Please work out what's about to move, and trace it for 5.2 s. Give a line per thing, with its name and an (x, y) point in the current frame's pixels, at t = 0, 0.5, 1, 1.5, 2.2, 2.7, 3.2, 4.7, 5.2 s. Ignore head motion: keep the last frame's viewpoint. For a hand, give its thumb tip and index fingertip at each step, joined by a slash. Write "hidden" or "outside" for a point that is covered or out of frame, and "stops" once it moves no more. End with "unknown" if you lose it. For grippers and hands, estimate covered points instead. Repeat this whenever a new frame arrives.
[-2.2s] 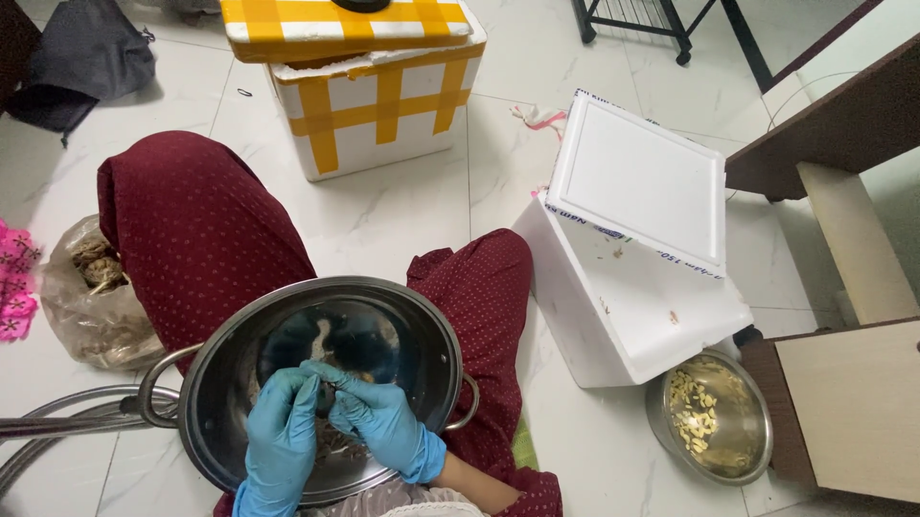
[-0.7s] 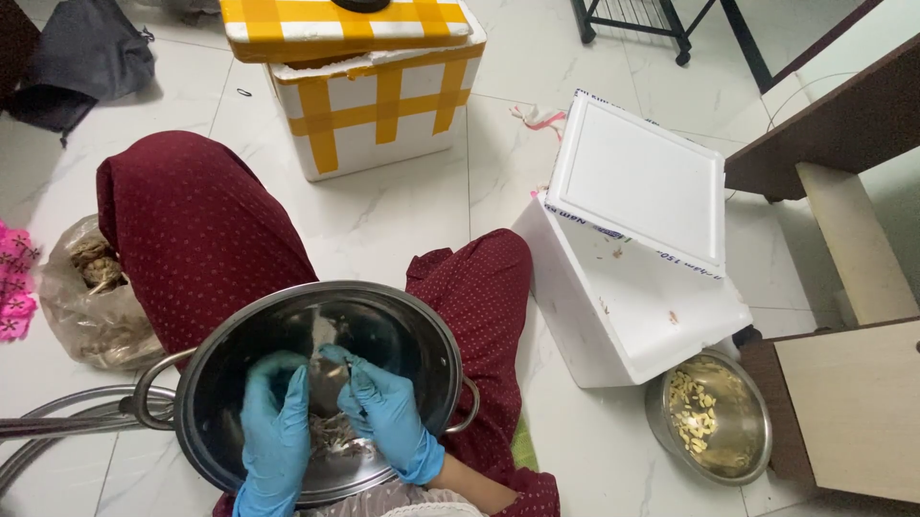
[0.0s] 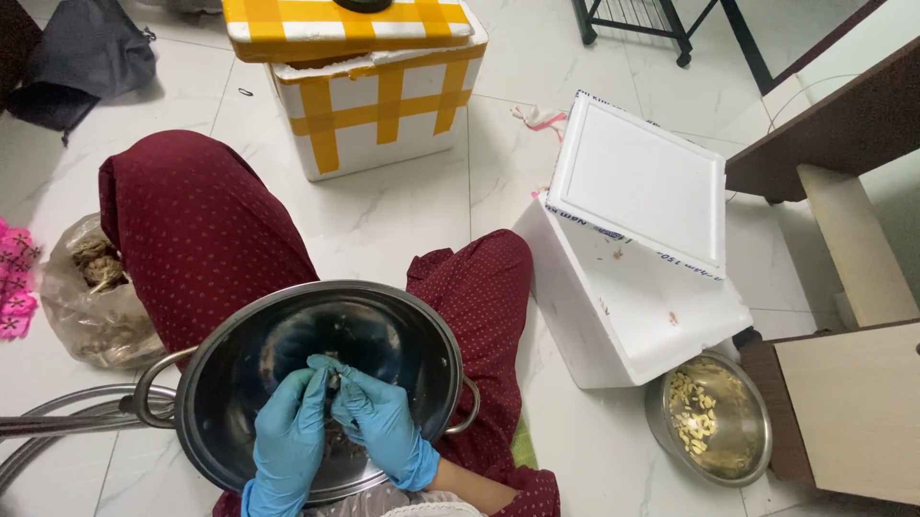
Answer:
small knife with wooden handle: (356, 369) (361, 368) (329, 383) (326, 390) (326, 395) (344, 406) (354, 407) (342, 403) (344, 386)
garlic clove: (328, 373) (306, 376) (319, 382) (318, 388) (316, 389) (321, 380) (322, 375) (316, 380) (318, 373)
left hand: (321, 383)/(328, 375) (287, 372)/(306, 377) (308, 372)/(313, 376) (307, 377)/(306, 382) (303, 376)/(302, 374) (307, 377)/(305, 372) (307, 373)/(308, 370) (300, 380)/(299, 371) (289, 373)/(296, 374)
right hand: (342, 383)/(314, 360) (364, 368)/(343, 341) (327, 399)/(309, 358) (329, 400)/(312, 375) (326, 402)/(307, 367) (332, 394)/(308, 373) (343, 377)/(317, 347) (334, 391)/(310, 383) (341, 380)/(318, 354)

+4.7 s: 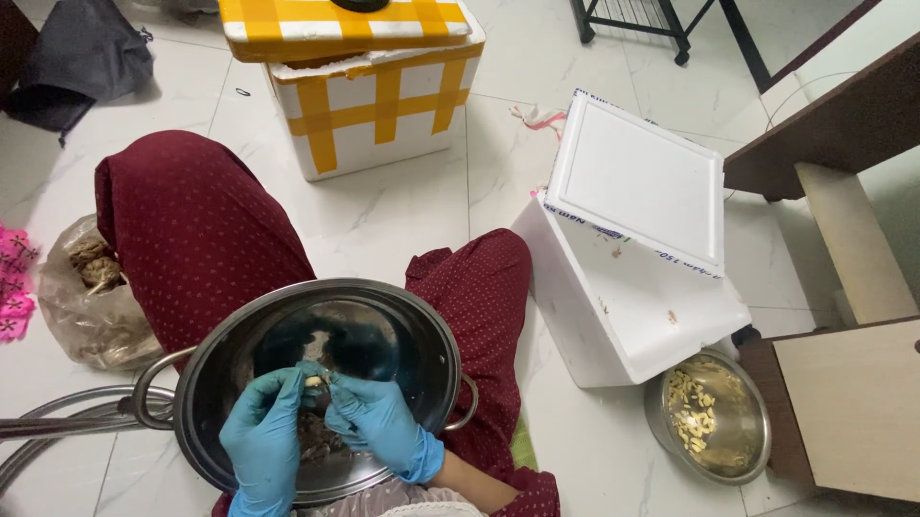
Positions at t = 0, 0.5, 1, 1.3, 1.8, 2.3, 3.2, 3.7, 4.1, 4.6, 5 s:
left hand: (298, 380)/(297, 372) (286, 373)/(294, 374) (302, 378)/(312, 378) (302, 373)/(313, 383) (301, 368)/(314, 393) (300, 370)/(310, 393) (300, 371)/(313, 391) (311, 377)/(313, 384) (319, 384)/(319, 376) (315, 373)/(320, 370) (290, 368)/(299, 364)
right hand: (332, 391)/(308, 384) (338, 381)/(316, 354) (332, 387)/(310, 380) (331, 387)/(343, 423) (330, 399)/(312, 370) (327, 402)/(307, 374) (331, 394)/(318, 407) (333, 386)/(307, 367) (336, 383)/(307, 360) (338, 380)/(311, 355) (346, 367)/(351, 403)

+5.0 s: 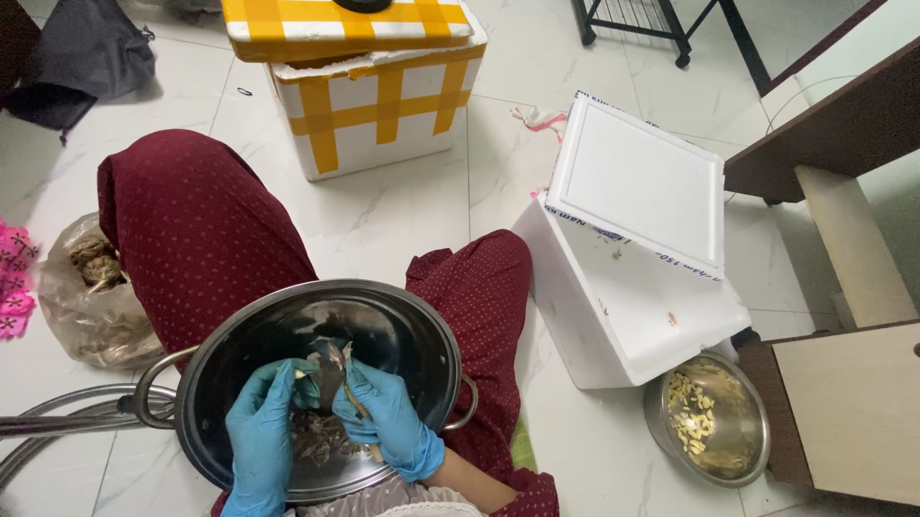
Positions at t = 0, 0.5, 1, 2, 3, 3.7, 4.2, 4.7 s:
small knife with wooden handle: (355, 401) (360, 376) (364, 395) (445, 433) (710, 415) (656, 356) (470, 341) (361, 372)
left hand: (290, 368)/(300, 364) (283, 370)/(302, 377) (291, 372)/(307, 380) (375, 409)/(372, 390) (386, 450)/(381, 438) (384, 451)/(383, 458) (375, 420)/(380, 395) (322, 379)/(317, 359)
right hand: (347, 367)/(352, 403) (332, 382)/(334, 404) (361, 357)/(343, 414) (474, 366)/(480, 388) (795, 407)/(751, 414) (703, 311)/(681, 303) (446, 350)/(412, 334) (319, 383)/(322, 349)

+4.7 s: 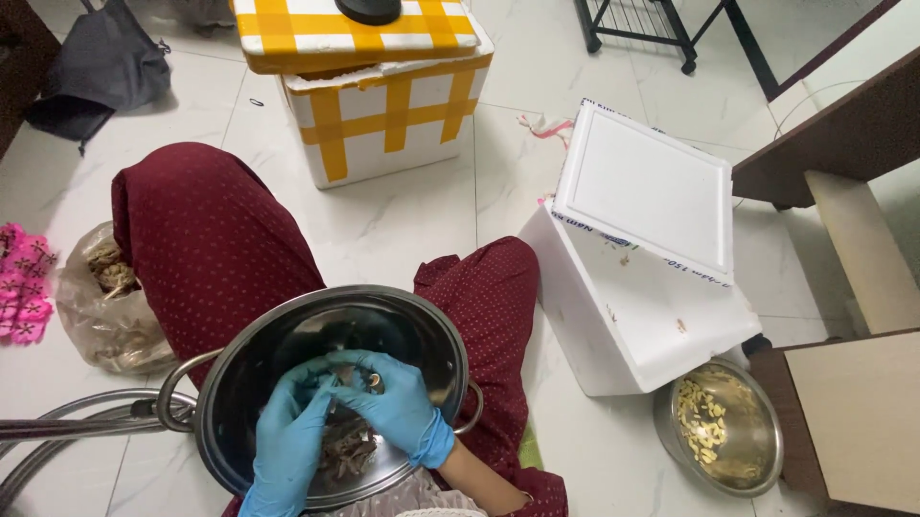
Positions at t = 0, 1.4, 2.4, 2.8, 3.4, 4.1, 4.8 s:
small knife with wooden handle: (369, 378) (374, 373) (352, 378) (343, 380) (358, 405) (365, 403) (366, 395)
left hand: (332, 385)/(327, 365) (331, 381)/(352, 389) (313, 380)/(327, 380) (324, 389)/(326, 381) (316, 385)/(324, 385) (331, 391)/(328, 384) (331, 378)/(337, 383)
right hand: (329, 389)/(332, 356) (346, 373)/(336, 362) (342, 385)/(316, 361) (348, 380)/(346, 400) (348, 382)/(316, 357) (351, 382)/(330, 374) (356, 371)/(323, 366)

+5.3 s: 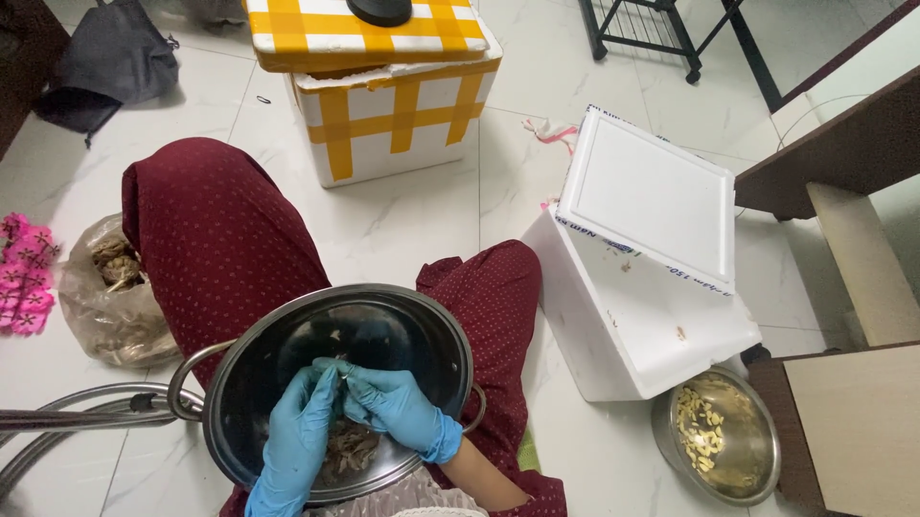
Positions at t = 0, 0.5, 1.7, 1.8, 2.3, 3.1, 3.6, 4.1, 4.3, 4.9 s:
small knife with wooden handle: (349, 379) (367, 401) (352, 375) (350, 375) (337, 386) stops
garlic clove: (341, 375) (345, 384) (333, 373) (332, 375) (325, 379) stops
left hand: (327, 378)/(342, 377) (332, 374)/(349, 364) (318, 370)/(322, 363) (316, 369)/(322, 363) (310, 367)/(313, 362) (308, 373)/(306, 368) (315, 368)/(316, 359) (314, 381)/(313, 364) (314, 380)/(315, 364) (317, 385)/(313, 371)
right hand: (350, 385)/(320, 363) (357, 378)/(334, 374) (353, 379)/(335, 352) (353, 381)/(334, 351) (345, 398)/(325, 371) (338, 401)/(326, 373) (342, 391)/(329, 364) (339, 395)/(325, 367) stops

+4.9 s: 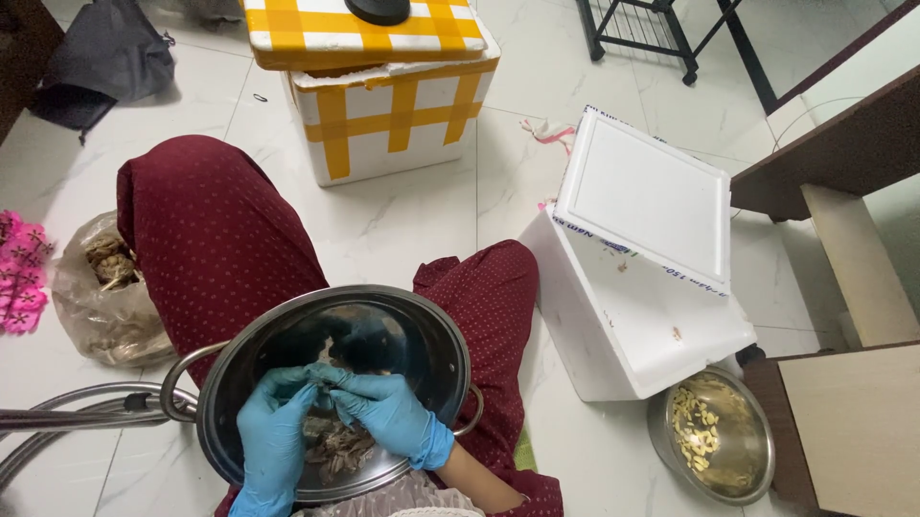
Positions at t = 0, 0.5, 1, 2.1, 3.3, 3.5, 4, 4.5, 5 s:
small knife with wooden handle: (329, 388) (355, 381) (364, 380) (367, 378) stops
garlic clove: (319, 382) (333, 378) (341, 374) (345, 372) (349, 377) (348, 374) (354, 375) (351, 373) (346, 377)
left hand: (314, 385)/(310, 371) (328, 388)/(322, 375) (336, 385)/(328, 368) (341, 393)/(332, 374) (345, 401)/(329, 375) (346, 398)/(332, 374) (352, 402)/(336, 379) (348, 395)/(335, 378) (339, 389)/(331, 377)
right hand: (334, 398)/(320, 368) (341, 383)/(333, 350) (343, 384)/(332, 362) (346, 381)/(331, 362) (350, 384)/(331, 368) (351, 380)/(332, 365) (352, 381)/(340, 364) (354, 382)/(340, 365) (351, 384)/(334, 368)

